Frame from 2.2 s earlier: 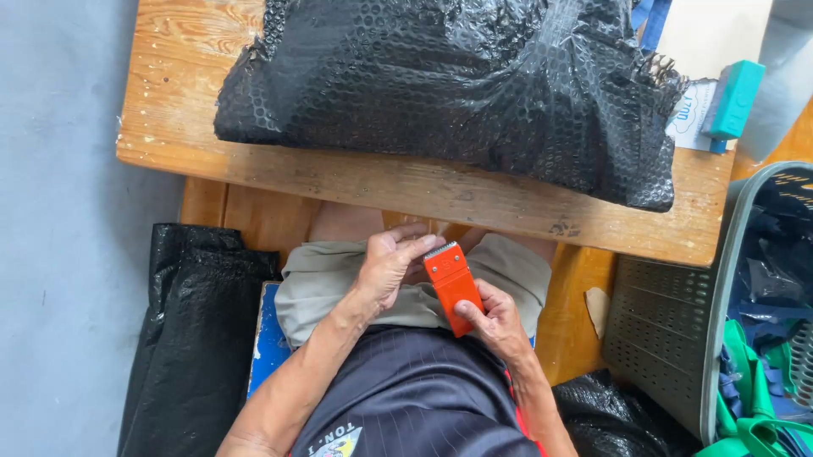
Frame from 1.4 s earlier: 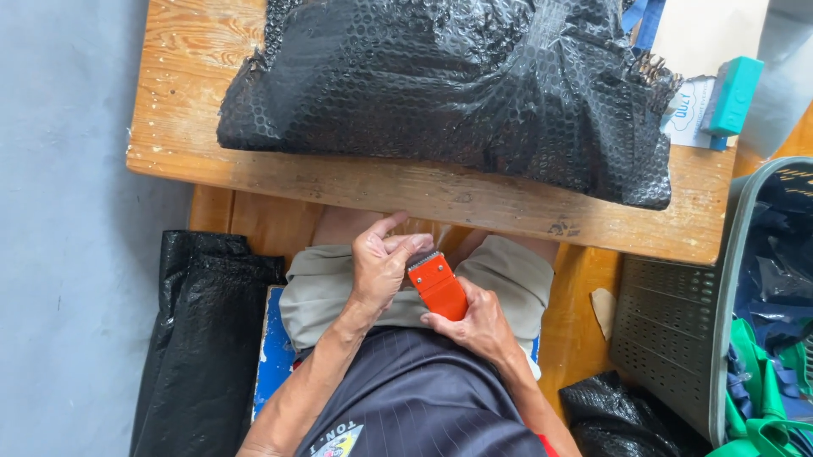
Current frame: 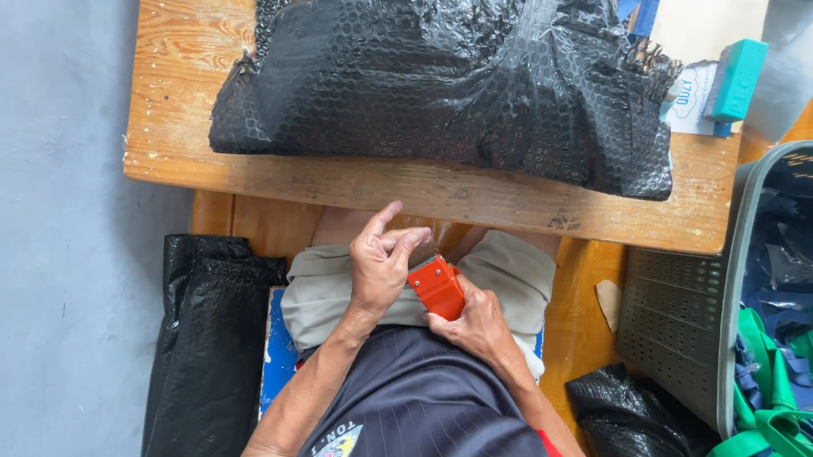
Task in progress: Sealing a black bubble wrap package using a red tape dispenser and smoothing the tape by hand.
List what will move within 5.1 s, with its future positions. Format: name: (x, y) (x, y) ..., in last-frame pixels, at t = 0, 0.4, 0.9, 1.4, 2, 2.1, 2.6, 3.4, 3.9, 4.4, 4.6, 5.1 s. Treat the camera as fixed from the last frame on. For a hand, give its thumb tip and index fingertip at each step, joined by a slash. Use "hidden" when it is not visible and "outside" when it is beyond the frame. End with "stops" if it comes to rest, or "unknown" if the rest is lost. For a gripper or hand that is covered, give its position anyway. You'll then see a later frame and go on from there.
red tape dispenser: (438, 288) (442, 279) (441, 286) (446, 283) (620, 250) (678, 233) (702, 199) (694, 217) stops
piece of clear tape: hidden (425, 244) (421, 249) (441, 243) (476, 232) (481, 236) (480, 235) (466, 235) (461, 240) (448, 243) (441, 243) (464, 158)
left hand: (416, 234)/(400, 205) (412, 235)/(396, 205) (413, 230)/(397, 203) (442, 260)/(438, 237) (471, 270)/(458, 205) (450, 259)/(451, 195) (425, 236)/(461, 201) (416, 267)/(439, 198) (408, 263)/(438, 199) (406, 262)/(434, 192) (410, 272)/(422, 187) (370, 37)/outside
right hand: (428, 316)/(441, 301) (431, 308)/(444, 295) (430, 314)/(442, 297) (430, 303)/(443, 293) (583, 260)/(618, 268) (635, 237)/(674, 253) (674, 208)/(731, 208) (474, 234)/(471, 235) (466, 244)/(462, 248) (462, 251)/(457, 253) (456, 256)/(451, 259) (471, 178)/(489, 173)

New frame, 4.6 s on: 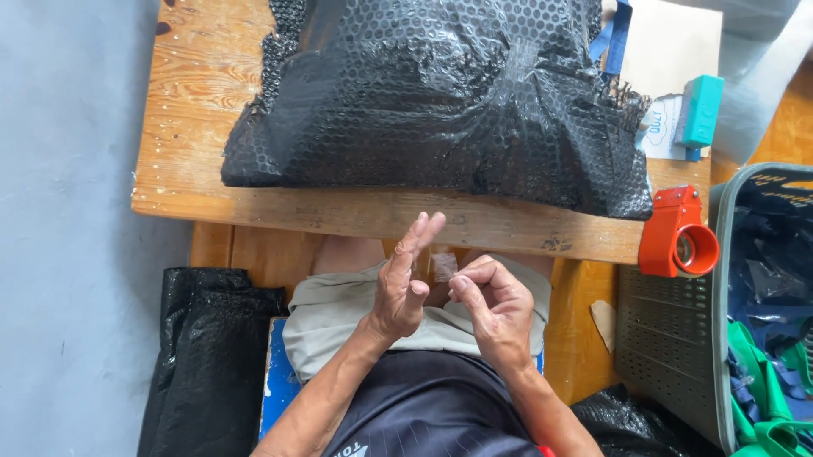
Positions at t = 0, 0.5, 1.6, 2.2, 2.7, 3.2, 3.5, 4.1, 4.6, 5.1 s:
piece of clear tape: (443, 267) (465, 187) (401, 46) (346, 37) (344, 41) (345, 44) (346, 43) (339, 50) hidden hidden
left hand: (418, 294)/(424, 214) (374, 82)/(363, 18) (361, 59)/(347, 53) (347, 47)/(339, 25) (347, 44)/(336, 23) (339, 41)/(332, 25) (346, 57)/(325, 22) (342, 58)/(312, 16) (346, 59)/(301, 38) (340, 58)/(309, 39)
right hand: (458, 278)/(454, 281) (472, 205)/(488, 199) (403, 50)/outside (341, 38)/outside (341, 44)/outside (345, 57)/(365, 1) (350, 55)/outside (329, 69)/(323, 40) (340, 38)/outside (316, 34)/outside

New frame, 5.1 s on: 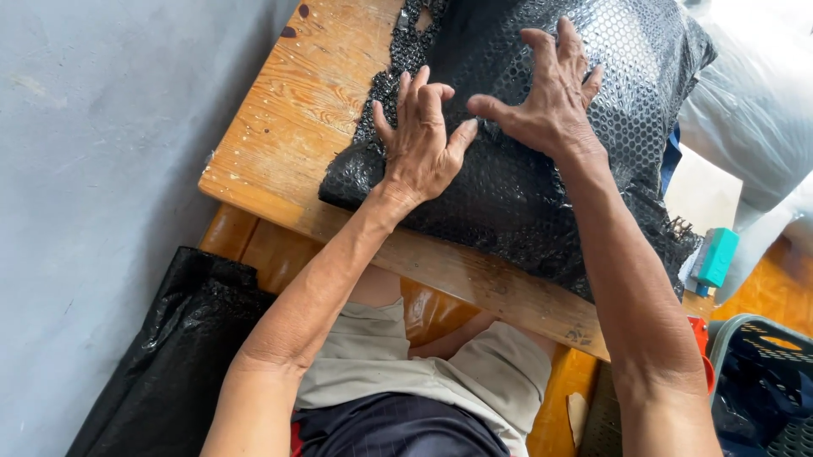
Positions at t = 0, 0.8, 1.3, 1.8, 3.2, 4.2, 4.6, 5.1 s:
black bubble wrap package: (531, 132) (531, 132) (531, 132) (531, 132) (534, 164) (515, 163) stops
left hand: (472, 126)/(450, 101) (471, 134)/(476, 112) (466, 128)/(449, 79) (460, 127)/(443, 77) (555, 268)/(505, 253) (390, 144)/(340, 115) (407, 136)/(399, 91) (396, 158)/(386, 105)
right hand: (469, 104)/(519, 36) (502, 108)/(518, 45) (490, 107)/(516, 51) (469, 139)/(508, 49) (611, 271)/(624, 265) (692, 198)/(659, 205) (637, 170)/(663, 131) (619, 168)/(667, 122)

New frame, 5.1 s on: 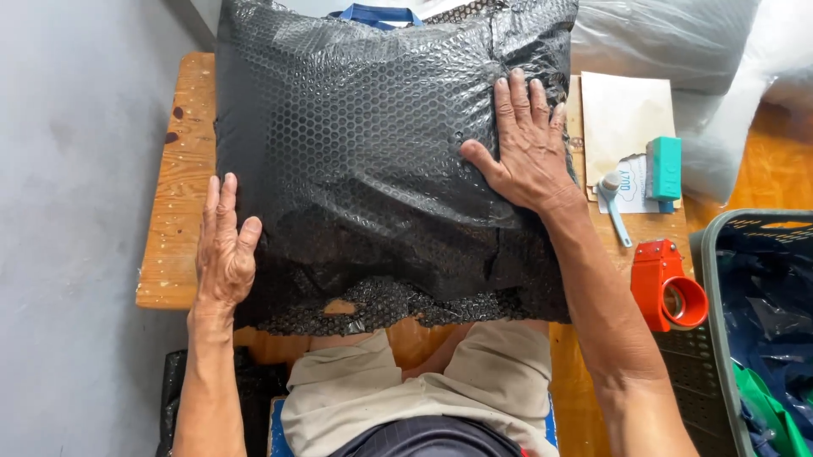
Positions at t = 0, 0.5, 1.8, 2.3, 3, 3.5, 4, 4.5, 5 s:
left hand: (253, 220)/(232, 176) (258, 224)/(235, 180) (258, 225)/(234, 182) (259, 229)/(235, 186) (257, 229)/(233, 185) (256, 229)/(234, 187) (256, 230)/(232, 186) (294, 256)/(225, 190) (299, 272)/(211, 211)
right hand: (464, 143)/(500, 78) (456, 75)/(485, 33) (530, 136)/(539, 93) (522, 143)/(520, 107) (542, 146)/(555, 95) (488, 153)/(506, 98) (430, 181)/(474, 102) (497, 203)/(539, 154) (490, 237)/(539, 173)

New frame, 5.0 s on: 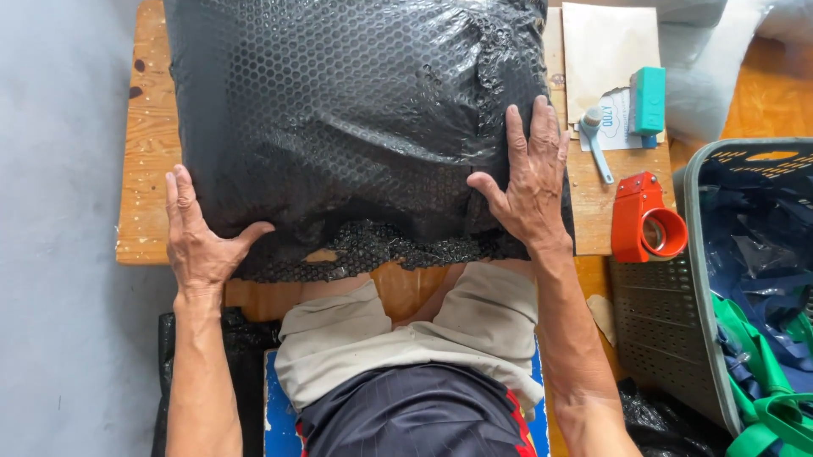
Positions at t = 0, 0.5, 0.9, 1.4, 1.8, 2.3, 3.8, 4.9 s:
red tape dispenser: (645, 220) (645, 220) (645, 220) (645, 220) (645, 220) (646, 223) (460, 340) (442, 344)
left hand: (277, 226)/(178, 164) (351, 244)/(333, 219) (351, 232)/(337, 208) (320, 208)/(331, 221) (343, 216)/(340, 227) (461, 255)/(451, 230) (419, 304)/(413, 271) (411, 300)/(399, 278)
right hand: (465, 178)/(512, 108) (440, 227)/(447, 211) (433, 221)/(440, 208) (392, 206)/(395, 193) (472, 248)/(473, 236) (609, 237)/(650, 235) (450, 361)/(456, 349) (436, 376)/(450, 356)

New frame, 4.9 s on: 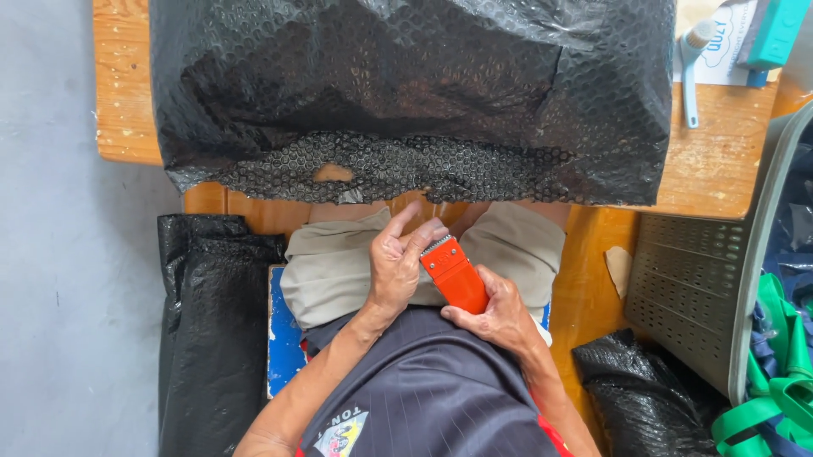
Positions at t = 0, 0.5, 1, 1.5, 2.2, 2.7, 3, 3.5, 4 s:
red tape dispenser: (455, 277) (454, 278) (453, 283) (455, 279) (457, 277) (458, 274) (462, 275) (484, 288) (489, 262)
left hand: (433, 230)/(420, 202) (428, 227)/(414, 196) (425, 224)/(410, 191) (426, 229)/(406, 188) (428, 228)/(405, 187) (447, 246)/(435, 210) (451, 250)/(471, 238) (474, 254)/(512, 255) (501, 311)/(535, 295)
right hand: (447, 311)/(464, 292) (448, 311)/(464, 292) (446, 314)/(461, 292) (449, 312)/(463, 294) (450, 312)/(460, 293) (442, 306)/(457, 289) (441, 303)/(454, 290) (458, 317)/(467, 304) (479, 292)/(481, 276)

